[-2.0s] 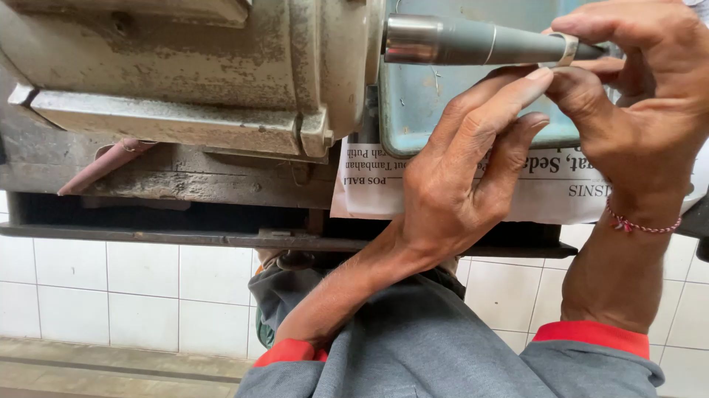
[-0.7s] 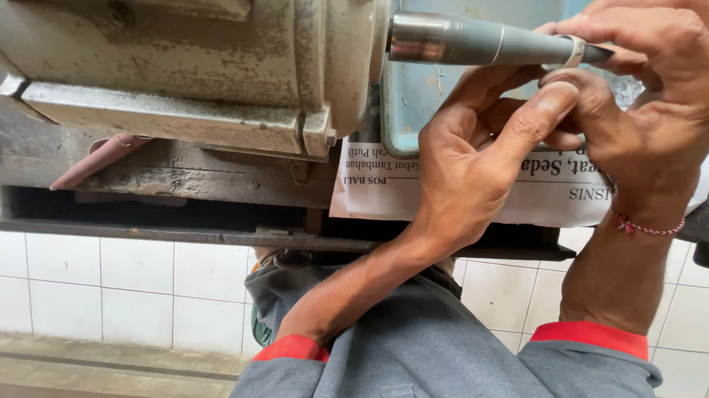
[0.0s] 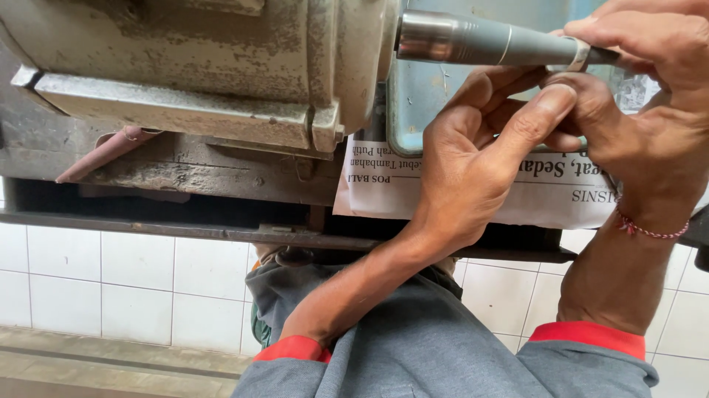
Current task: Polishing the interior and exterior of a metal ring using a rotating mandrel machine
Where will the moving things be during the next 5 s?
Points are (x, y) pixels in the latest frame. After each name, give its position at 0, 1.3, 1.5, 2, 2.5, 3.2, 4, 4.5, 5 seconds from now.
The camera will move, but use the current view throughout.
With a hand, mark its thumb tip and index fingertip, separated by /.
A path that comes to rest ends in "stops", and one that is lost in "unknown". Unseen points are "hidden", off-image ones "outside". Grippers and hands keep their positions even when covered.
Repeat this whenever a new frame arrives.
silver metal ring: (577, 55) (578, 53) (575, 54) (574, 52) (572, 54) (574, 54) (572, 52) (569, 54) (563, 51)
left hand: (556, 97)/(560, 58) (561, 101)/(555, 67) (560, 101)/(554, 67) (563, 98)/(559, 64) (555, 102)/(553, 76) (553, 104)/(551, 78) (554, 103)/(552, 74) (548, 104)/(547, 75) (541, 101)/(543, 72)
right hand: (568, 53)/(596, 34) (570, 54)/(583, 33) (568, 53)/(579, 36) (556, 54)/(546, 74) (565, 56)/(561, 51) (570, 59)/(567, 49) (564, 52)/(555, 50) (561, 53)/(554, 51) (559, 49)/(558, 40)

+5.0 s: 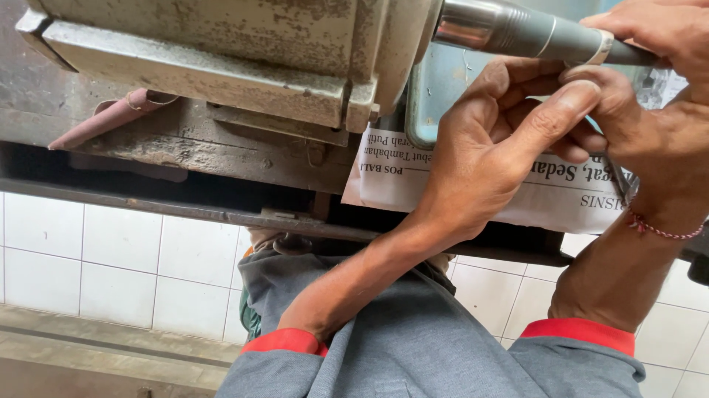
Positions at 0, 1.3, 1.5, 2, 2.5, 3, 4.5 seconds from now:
left hand: (580, 97)/(578, 69) (590, 95)/(584, 76) (592, 96)/(584, 75) (584, 92)/(576, 52) (589, 91)/(590, 55) stops
right hand: (594, 47)/(594, 38) (603, 58)/(594, 42) (601, 54)/(590, 42) (600, 46)/(602, 27) (604, 57)/(609, 27) (606, 54)/(607, 30) (594, 49)/(602, 21)

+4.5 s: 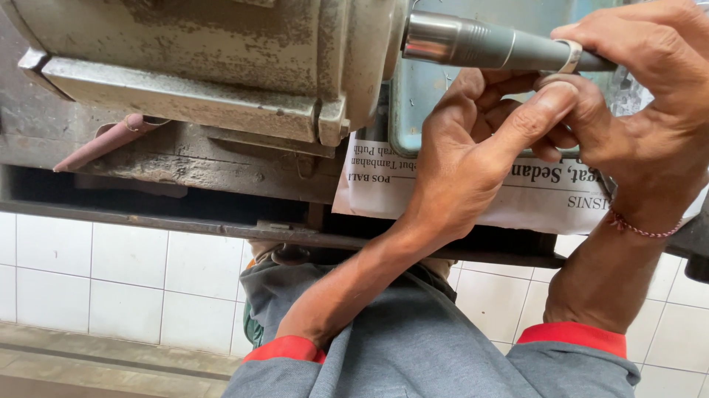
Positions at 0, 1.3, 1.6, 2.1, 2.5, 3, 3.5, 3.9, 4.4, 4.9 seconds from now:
silver metal ring: (569, 57) (572, 57) (572, 58) (575, 57) (616, 73) (657, 131) (638, 130) (623, 121) (632, 127) (620, 121)
left hand: (558, 98)/(553, 67) (567, 99)/(564, 70) (567, 99)/(561, 73) (570, 98)/(567, 71) (598, 122)/(595, 87) (616, 158)/(632, 115) (611, 159)/(614, 109) (596, 162)/(600, 116) (595, 170)/(602, 122) (589, 166)/(599, 120)
right hand: (561, 58)/(566, 32) (573, 58)/(564, 47) (572, 59)/(562, 46) (573, 58)/(563, 45) (616, 75)/(617, 55) (647, 147)/(665, 91) (618, 144)/(643, 94) (632, 130)/(648, 109) (638, 128)/(645, 117) (622, 127)/(650, 111)

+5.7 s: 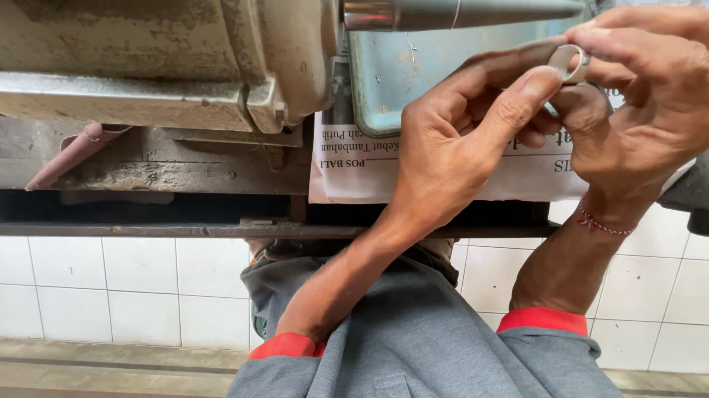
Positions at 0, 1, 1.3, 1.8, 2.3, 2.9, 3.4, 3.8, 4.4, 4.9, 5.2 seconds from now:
silver metal ring: (568, 64) (554, 10) (542, 12) (543, 11) (542, 11) stops
left hand: (544, 79)/(561, 52) (528, 71)/(534, 37) (519, 69)/(527, 42) (521, 64)/(529, 39) (523, 62)/(531, 38) (523, 65)/(531, 38) (522, 63)/(529, 37) (521, 64)/(529, 35) (520, 65)/(526, 37) stops
right hand: (566, 63)/(601, 39) (555, 17)/outside (544, 22)/outside (540, 18)/outside (537, 21)/(558, 4) (533, 23)/outside (539, 21)/outside (539, 26)/outside (540, 22)/outside (544, 22)/outside (543, 26)/outside

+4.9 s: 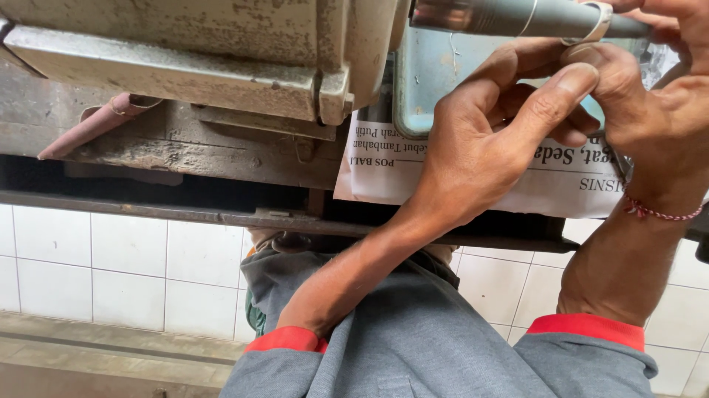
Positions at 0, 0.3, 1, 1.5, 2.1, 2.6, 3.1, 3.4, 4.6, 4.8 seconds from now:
silver metal ring: (597, 23) (596, 24) (593, 25) (593, 29) (593, 30) (592, 30) (594, 29) (592, 28) (664, 98) (653, 99)
left hand: (577, 79)/(581, 52) (577, 78)/(583, 53) (574, 76)/(576, 51) (576, 77)/(576, 50) (585, 68)/(583, 50) (584, 68)/(582, 46) (592, 69)/(588, 43) (592, 66)/(589, 29) (642, 130)/(656, 90) (627, 126)/(640, 95)
right hand: (593, 40)/(630, 10) (591, 43)/(621, 16) (591, 40)/(617, 15) (594, 43)/(609, 22) (596, 37)/(604, 15) (596, 35)/(605, 12) (603, 40)/(615, 11) (588, 37)/(600, 4) (648, 106)/(693, 83) (639, 117)/(688, 81)

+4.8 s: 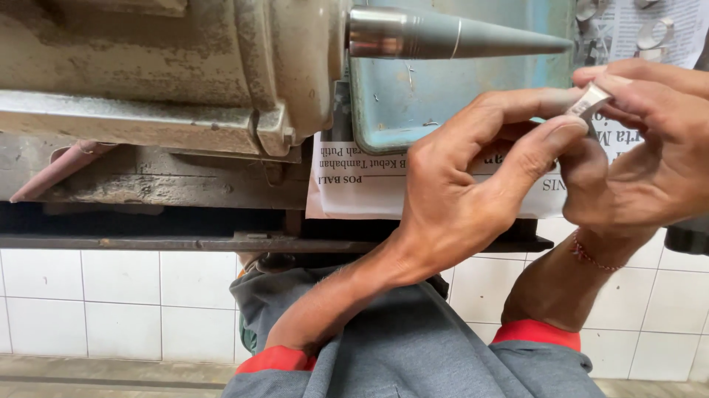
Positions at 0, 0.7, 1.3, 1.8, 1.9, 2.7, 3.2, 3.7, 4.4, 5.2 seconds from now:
silver metal ring: (588, 103) (559, 94) (566, 85) (554, 89) (551, 82) (553, 92) (564, 96) (566, 98) (562, 107) (576, 88)
left hand: (565, 130)/(574, 100) (521, 104)/(559, 104) (518, 111)/(538, 75) (515, 102)/(535, 86) (511, 95)/(525, 87) (516, 99)/(534, 84) (530, 116)/(540, 81) (531, 121)/(540, 90) (530, 117)/(547, 84) (522, 103)/(532, 83)
right hand: (580, 120)/(619, 84) (580, 104)/(592, 64) (566, 92)/(595, 65) (594, 91)/(579, 66) (598, 84)/(574, 59) (576, 103)/(583, 68) (574, 102)/(595, 81) (588, 121)/(595, 81) (577, 126)/(575, 76) (555, 89)/(600, 66)

